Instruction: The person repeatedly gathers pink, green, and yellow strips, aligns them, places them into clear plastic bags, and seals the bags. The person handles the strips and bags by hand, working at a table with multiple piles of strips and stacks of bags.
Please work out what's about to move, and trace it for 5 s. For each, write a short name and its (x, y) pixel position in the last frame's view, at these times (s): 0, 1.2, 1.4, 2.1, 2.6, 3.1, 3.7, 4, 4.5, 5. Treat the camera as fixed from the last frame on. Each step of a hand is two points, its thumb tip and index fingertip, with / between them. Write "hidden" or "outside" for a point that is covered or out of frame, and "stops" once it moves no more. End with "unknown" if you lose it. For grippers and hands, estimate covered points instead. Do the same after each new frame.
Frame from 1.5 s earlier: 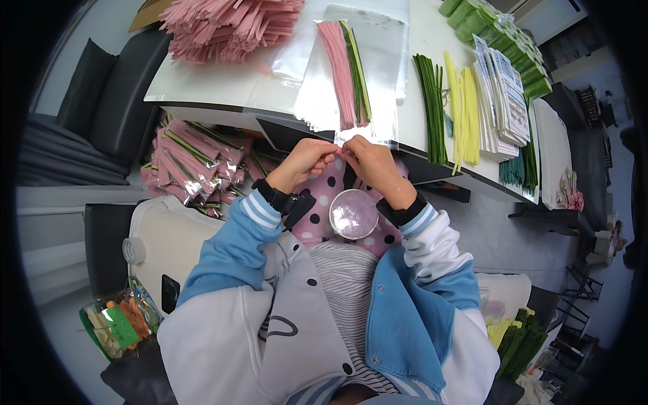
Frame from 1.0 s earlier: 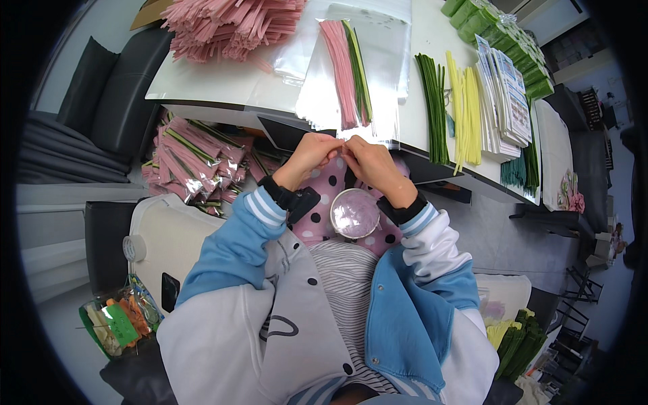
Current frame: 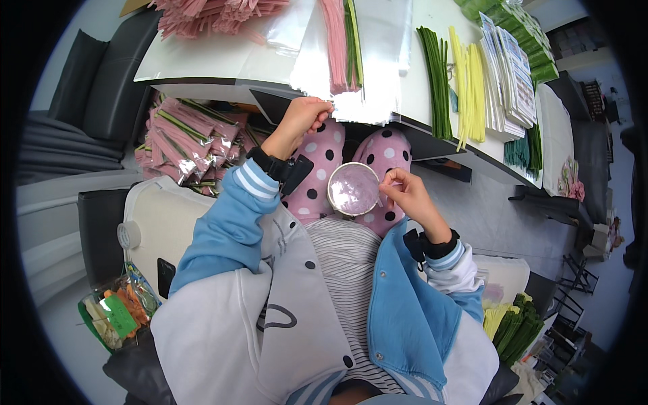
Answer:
clear bag filled with colored strips: (342, 46) outside outside outside outside (388, 52) (388, 57) (385, 57) (383, 58) (386, 51)
left hand: (329, 106)/(331, 113) outside outside outside outside (363, 100)/(372, 103) (365, 103)/(367, 108) (364, 101)/(366, 111) (361, 100)/(360, 103) (375, 96)/(377, 90)
right hand: (380, 187)/(383, 188) outside outside outside outside (399, 117)/(398, 106) (396, 114)/(387, 116) (401, 111)/(389, 116) (395, 109)/(385, 117) (401, 98)/(392, 102)

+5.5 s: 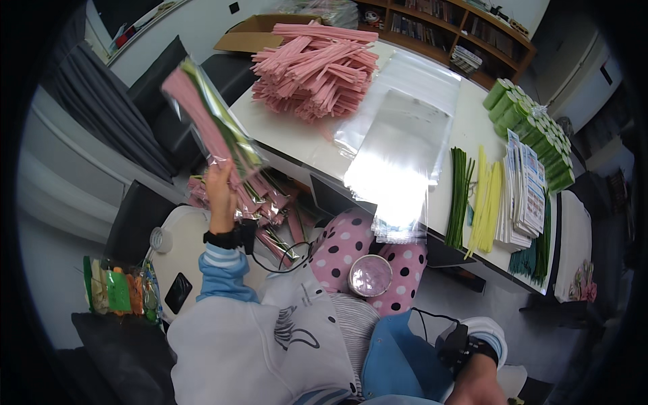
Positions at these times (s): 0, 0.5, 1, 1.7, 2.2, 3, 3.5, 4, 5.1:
bunch of pink strips: (326, 33) (326, 33) (329, 34) outside (428, 129) (386, 177) (386, 181) (413, 194) (390, 182)
bundle of green strips: (459, 197) (459, 197) (459, 197) (459, 197) (459, 197) (459, 197) (459, 188) (478, 197) (460, 192)
left hand: (230, 166)/(230, 161) (228, 86)/(220, 81) (315, 39)/(328, 22) (346, 1)/outside (444, 166)/(456, 164) (401, 149)/(399, 146) (405, 159)/(403, 158) (440, 179)/(437, 178) (411, 157)/(410, 157)
right hand: outside outside (439, 384)/outside (533, 259)/(540, 242) (435, 191)/(449, 176) (427, 224)/(431, 218) (448, 204)/(457, 206) (472, 205)/(477, 207) (455, 207)/(467, 207)

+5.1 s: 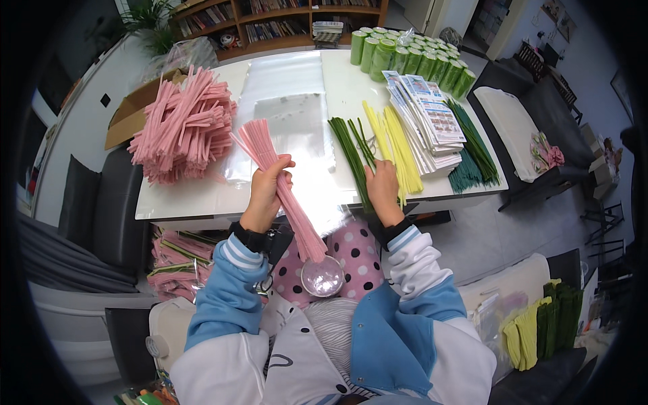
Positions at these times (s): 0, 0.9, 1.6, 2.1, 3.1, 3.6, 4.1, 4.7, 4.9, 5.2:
bunch of pink strips: (283, 190) (309, 187) (295, 183) (304, 188) (305, 179) (284, 185) (289, 182) (303, 175) (294, 179) (297, 189)
bundle of green strips: (351, 160) (351, 160) (351, 160) (345, 158) (339, 176) (339, 157) stops
few green strips: (364, 147) (357, 145) (310, 175) (315, 185) (313, 165) (292, 178) (297, 179) (313, 168) (307, 165) (317, 174)
few yellow strips: hidden hidden hidden hidden hidden hidden (392, 147) (337, 148) (318, 163) (332, 180)
left hand: (288, 158)/(289, 158) (312, 152)/(320, 150) (299, 154)/(306, 149) (308, 156)/(310, 156) (306, 152)/(310, 150) (284, 155)/(285, 150) (293, 156)/(294, 152) (311, 150)/(319, 147) (315, 164)/(318, 153) (331, 193)/(332, 176)
right hand: (365, 171)/(377, 164) (369, 182)/(374, 182) (346, 205)/(353, 197) (354, 181)/(359, 172) (351, 199)/(355, 188) (370, 164)/(380, 158) (391, 152)/(393, 155) (369, 209)/(371, 205) (348, 224)/(353, 215) (348, 200)/(353, 178)

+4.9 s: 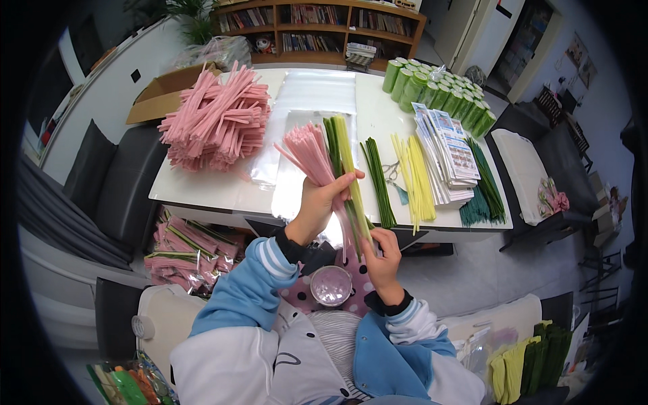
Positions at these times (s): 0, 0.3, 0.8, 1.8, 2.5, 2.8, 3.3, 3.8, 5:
bunch of pink strips: (329, 187) (333, 197) (341, 203) (330, 196) (321, 193) (309, 200) (255, 222) (260, 222) (299, 246)
few green strips: (341, 177) (351, 187) (361, 191) (342, 192) (330, 190) (317, 193) (259, 218) (266, 221) (305, 250)
few yellow strips: (351, 177) (365, 194) (371, 197) (352, 192) (337, 185) (320, 188) (265, 218) (268, 217) (310, 241)
clear plastic bag: hidden hidden hidden hidden hidden hidden (331, 211) (331, 211) (314, 183)
left hand: (352, 177)/(354, 168) (363, 205)/(365, 191) (369, 212)/(368, 190) (351, 184)/(355, 187) (332, 171)/(338, 170) (314, 176)/(322, 178) (243, 177)/(247, 175) (256, 180)/(261, 180) (319, 224)/(321, 223)
right hand: (367, 238)/(373, 231) (377, 214)/(386, 195) (374, 200)/(381, 193) (411, 163)/(410, 163) (340, 200)/(342, 199) (317, 235)/(317, 224) (342, 226)/(338, 209) (324, 218)/(323, 198) (325, 190)/(323, 186)

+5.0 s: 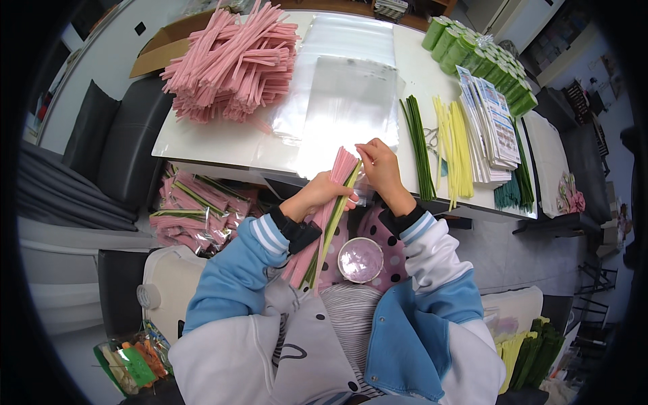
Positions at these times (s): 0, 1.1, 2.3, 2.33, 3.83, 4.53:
bunch of pink strips: (326, 213) (327, 224) (333, 211) (333, 212) (343, 205) (345, 188)
few green strips: (332, 218) (331, 231) (338, 218) (338, 218) (353, 203) (354, 186)
few yellow strips: (339, 208) (338, 226) (345, 217) (345, 217) (359, 204) (360, 187)
clear plastic bag: (351, 142) (350, 151) (380, 135) (381, 135) (362, 148) (356, 156)
left hand: (352, 190)/(352, 188) (355, 200)/(359, 198) (357, 210)/(359, 209) (353, 216)/(354, 214) (350, 239)/(355, 238) (355, 223)/(354, 226)
right hand: (361, 151)/(359, 146) (363, 166)/(362, 159) (361, 148)/(357, 148) (363, 146)/(359, 146) (348, 174)/(345, 177) (362, 174)/(349, 179)

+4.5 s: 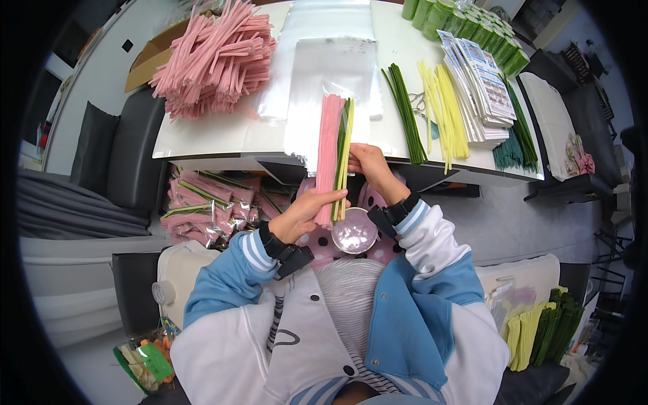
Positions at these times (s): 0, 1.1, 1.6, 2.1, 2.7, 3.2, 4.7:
bunch of pink strips: (332, 160) (348, 103) (363, 97) (350, 99) (349, 96) (349, 90) (365, 97)
few green strips: (340, 157) (355, 104) (371, 98) (360, 105) (361, 102) (358, 88) (373, 98)
few yellow strips: (346, 157) (361, 102) (377, 99) (365, 116) (366, 108) (364, 87) (378, 96)
clear plastic bag: (338, 127) (354, 108) (368, 101) (352, 97) (350, 92) (353, 93) (368, 99)
left hand: (343, 192)/(345, 196) (350, 163)/(356, 128) (358, 160)/(369, 130) (359, 158)/(364, 133) (361, 157)/(364, 135) (361, 155)/(366, 132) (341, 168)/(342, 140)
right hand: (348, 144)/(337, 152) (361, 168)/(353, 175) (363, 172)/(358, 180) (352, 101)/(346, 87) (350, 77)/(353, 64) (361, 164)/(357, 174) (501, 159)/(502, 161)

